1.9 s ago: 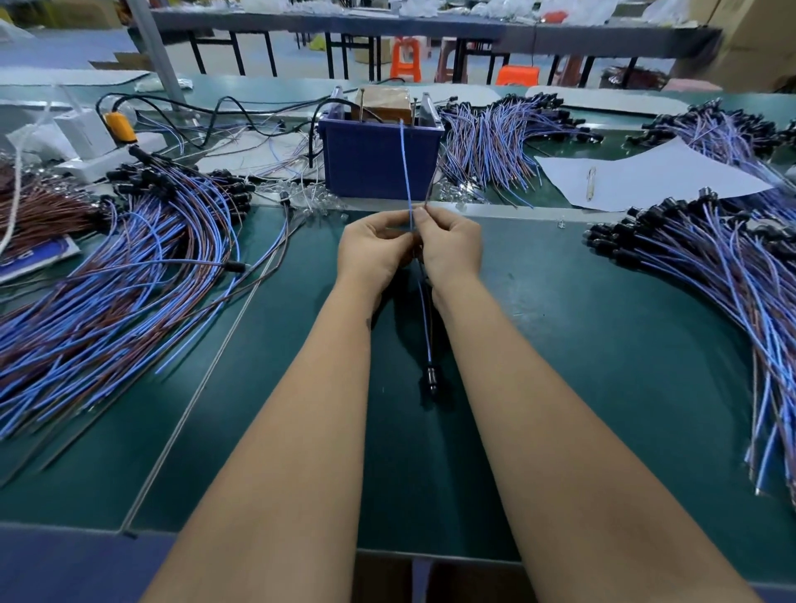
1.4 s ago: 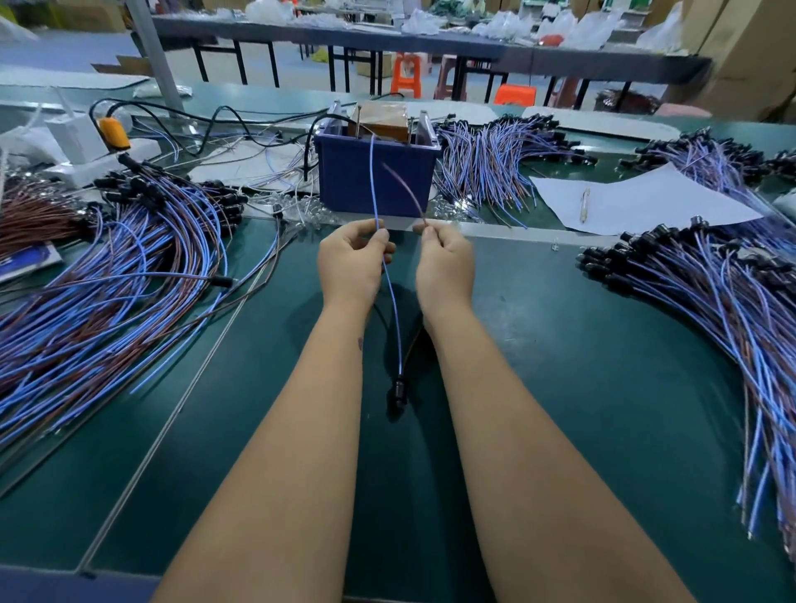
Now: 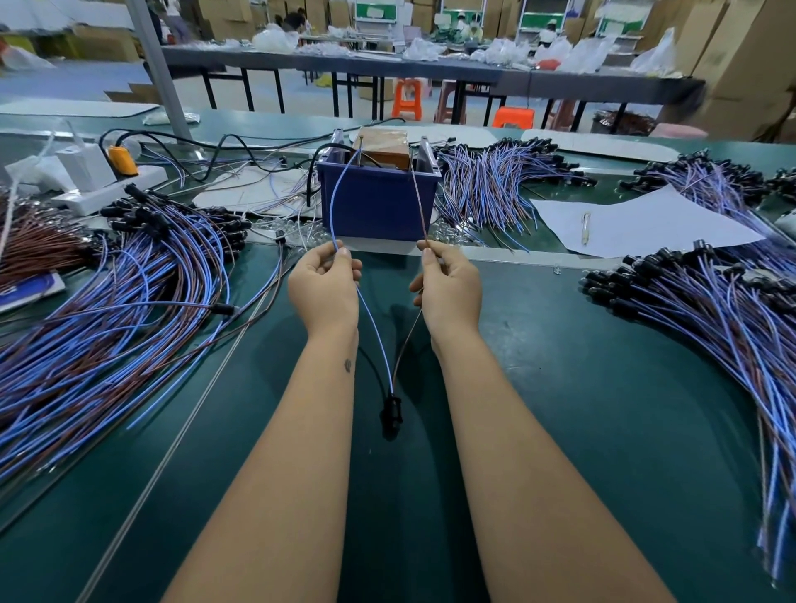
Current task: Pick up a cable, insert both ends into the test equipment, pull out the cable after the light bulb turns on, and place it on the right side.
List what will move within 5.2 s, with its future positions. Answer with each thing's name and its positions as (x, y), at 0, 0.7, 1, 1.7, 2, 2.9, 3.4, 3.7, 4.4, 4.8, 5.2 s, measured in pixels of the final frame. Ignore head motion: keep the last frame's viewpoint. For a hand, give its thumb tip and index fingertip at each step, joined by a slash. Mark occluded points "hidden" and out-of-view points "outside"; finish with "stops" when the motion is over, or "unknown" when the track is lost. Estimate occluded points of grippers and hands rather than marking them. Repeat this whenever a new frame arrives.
blue and brown bulb cable: (361, 293) (370, 300) (378, 300) (372, 304) (370, 306) (370, 310) (370, 312) (368, 312) (376, 313) (383, 314) (371, 281)
left hand: (339, 252)/(343, 247) (361, 255)/(367, 248) (375, 256)/(383, 250) (361, 258)/(370, 253) (352, 256)/(360, 250) (352, 258)/(359, 250) (350, 258)/(359, 252) (347, 258)/(354, 251) (367, 254)/(376, 244) (385, 252)/(399, 267) (347, 240)/(356, 258)
right hand: (429, 251)/(415, 244) (422, 252)/(408, 244) (419, 252)/(407, 243) (419, 253)/(406, 245) (423, 252)/(410, 246) (433, 254)/(419, 245) (439, 254)/(423, 245) (433, 256)/(420, 247) (420, 252)/(408, 245) (384, 271)/(380, 232) (365, 291)/(367, 229)

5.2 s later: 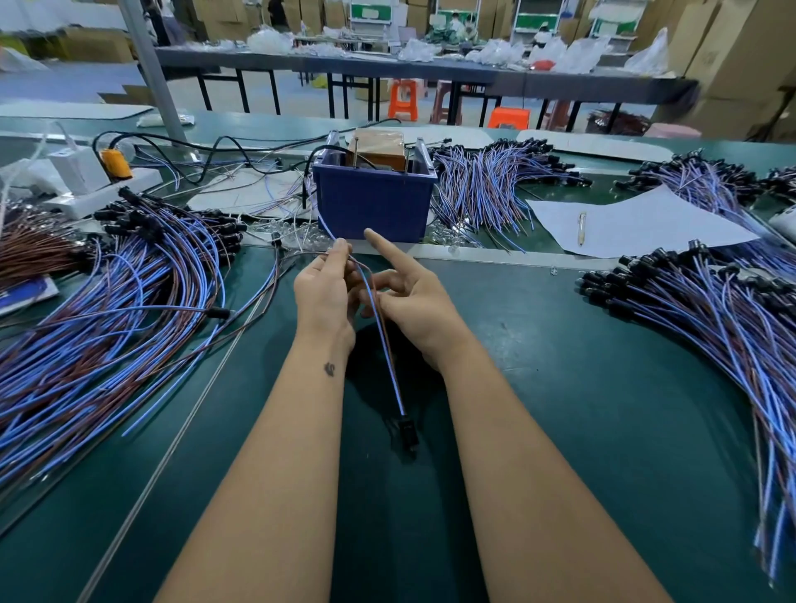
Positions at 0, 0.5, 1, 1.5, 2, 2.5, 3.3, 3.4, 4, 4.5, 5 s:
blue and brown bulb cable: (368, 283) (385, 264) (444, 306) (721, 382) hidden hidden hidden hidden hidden hidden hidden
blue and brown bulb cable: (233, 318) (233, 318) (233, 318) (233, 318) (233, 318) (233, 318) (229, 326) (236, 314) (383, 300) (432, 291) (425, 302)
left hand: (343, 243)/(353, 260) (345, 255)/(344, 258) (444, 282)/(445, 274) (640, 400)/(732, 391) (589, 355)/(626, 357) (315, 291)/(326, 281) (256, 273)/(249, 265) (263, 257)/(263, 254) (440, 289)/(438, 333) (460, 310)/(429, 337) (385, 259)/(401, 274)
right hand: (362, 293)/(363, 232) (444, 250)/(424, 247) (504, 268)/(481, 281) (708, 264)/(691, 281) (659, 290)/(663, 275) (396, 298)/(395, 285) (394, 301)/(387, 297) (389, 298)/(380, 293) (433, 256)/(419, 258) (428, 275)/(426, 274) (413, 272)/(420, 253)

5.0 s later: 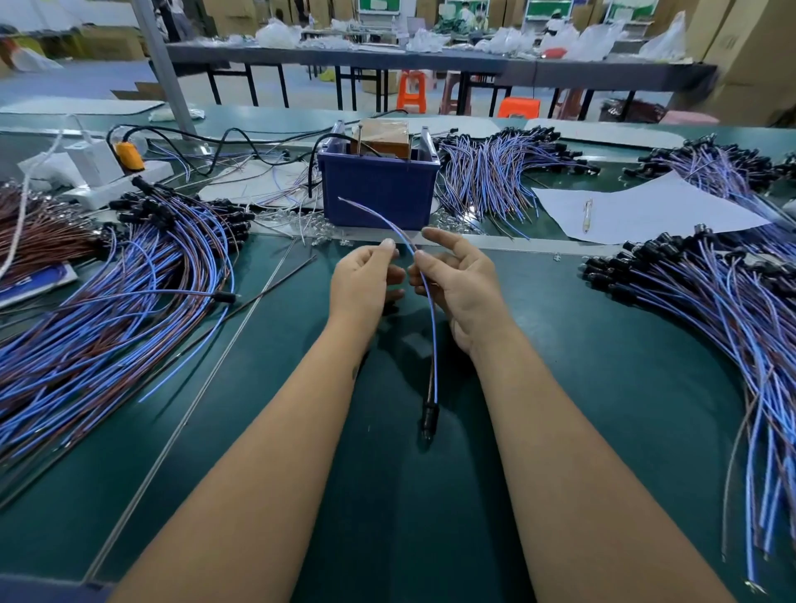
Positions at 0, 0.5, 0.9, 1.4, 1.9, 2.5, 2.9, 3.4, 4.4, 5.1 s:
blue and brown bulb cable: (425, 283) (403, 281) (404, 282) (380, 296) (361, 302) (360, 302) (357, 299) (355, 299) (356, 297) (394, 291)
left hand: (388, 244)/(403, 259) (397, 261)/(410, 263) (397, 263)/(412, 262) (367, 253)/(371, 234) (346, 258)/(366, 263) (346, 262)/(367, 260) (348, 255)/(368, 258) (347, 257)/(361, 260) (345, 258)/(352, 260) (389, 248)/(405, 255)
right hand: (415, 256)/(421, 237) (399, 269)/(398, 270) (400, 271)/(395, 270) (435, 257)/(428, 262) (434, 257)/(427, 262) (425, 255)/(418, 258) (419, 255)/(413, 256) (417, 256)/(412, 257) (438, 254)/(432, 252) (397, 263)/(391, 261)

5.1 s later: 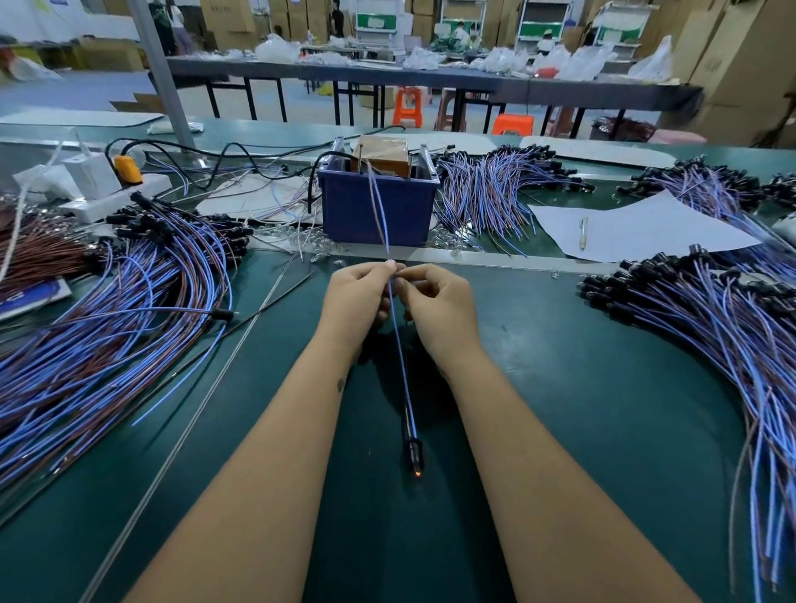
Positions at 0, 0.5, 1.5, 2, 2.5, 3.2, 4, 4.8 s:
blue and brown bulb cable: (394, 311) (389, 274) (566, 353) (777, 420) hidden hidden hidden hidden
blue and brown bulb cable: (109, 312) (109, 312) (109, 312) (109, 312) (109, 312) (109, 312) (252, 314) (377, 283)
left hand: (389, 266)/(405, 273) (361, 256)/(362, 261) (559, 338)/(571, 328) (722, 441)/outside (539, 337)/(561, 335) (279, 293)/(280, 276) (327, 274)/(350, 262) (353, 260)/(367, 271)
right hand: (397, 281)/(391, 279) (382, 282)/(380, 252) (579, 272)/(569, 292) (749, 310)/(747, 320) (565, 281)/(557, 251) (394, 298)/(382, 296) (395, 285)/(379, 288) (388, 293)/(387, 291)

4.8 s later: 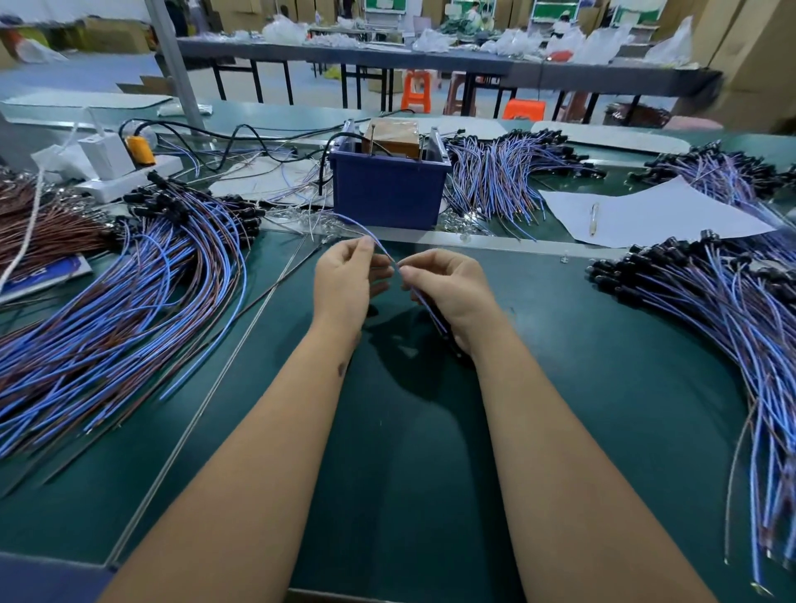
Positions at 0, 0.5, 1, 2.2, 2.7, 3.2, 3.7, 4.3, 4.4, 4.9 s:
blue and brown bulb cable: (392, 259) (418, 296) (414, 287) (435, 282) (428, 283) (431, 280) (431, 282) (431, 283) (431, 283) (406, 270)
left hand: (366, 240)/(379, 251) (418, 282)/(424, 275) (418, 263)/(420, 277) (371, 242)/(378, 248) (365, 244)/(370, 237) (369, 245)/(374, 235) (368, 243)/(372, 234) (368, 242)/(372, 233) (368, 242)/(371, 234) (389, 240)/(405, 244)
right hand: (399, 273)/(399, 271) (421, 247)/(413, 257) (410, 263)/(401, 263) (440, 243)/(428, 234) (436, 246)/(429, 238) (445, 248)/(434, 241) (446, 249)/(435, 243) (445, 249)/(436, 241) (444, 249)/(435, 241) (400, 248)/(397, 250)

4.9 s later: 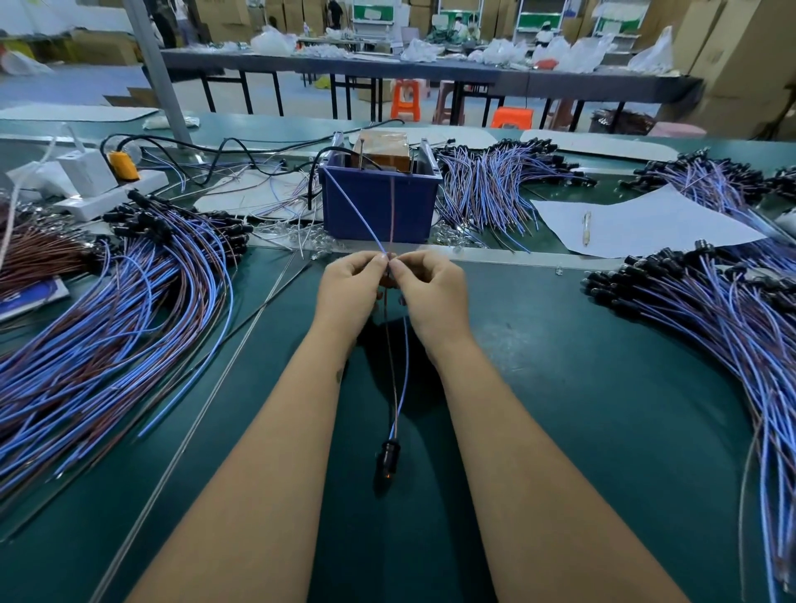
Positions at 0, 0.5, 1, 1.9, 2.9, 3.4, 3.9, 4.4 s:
blue and brown bulb cable: (398, 305) (375, 278) (400, 274) (752, 373) hidden hidden hidden hidden
bundle of blue and brown cables: (117, 338) (117, 338) (117, 338) (117, 338) (117, 338) (81, 356) (74, 361) (88, 353)
left hand: (381, 257)/(398, 261) (344, 250)/(347, 254) (360, 268)/(355, 267) (685, 420)/(762, 410) (355, 320)/(370, 322) (245, 283)/(240, 260) (239, 303)/(284, 281) (274, 286)/(265, 243)
right hand: (392, 265)/(389, 267) (355, 288)/(354, 252) (462, 254)/(450, 255) (750, 266)/(743, 266) (375, 291)/(369, 285) (381, 293)/(369, 292) stops

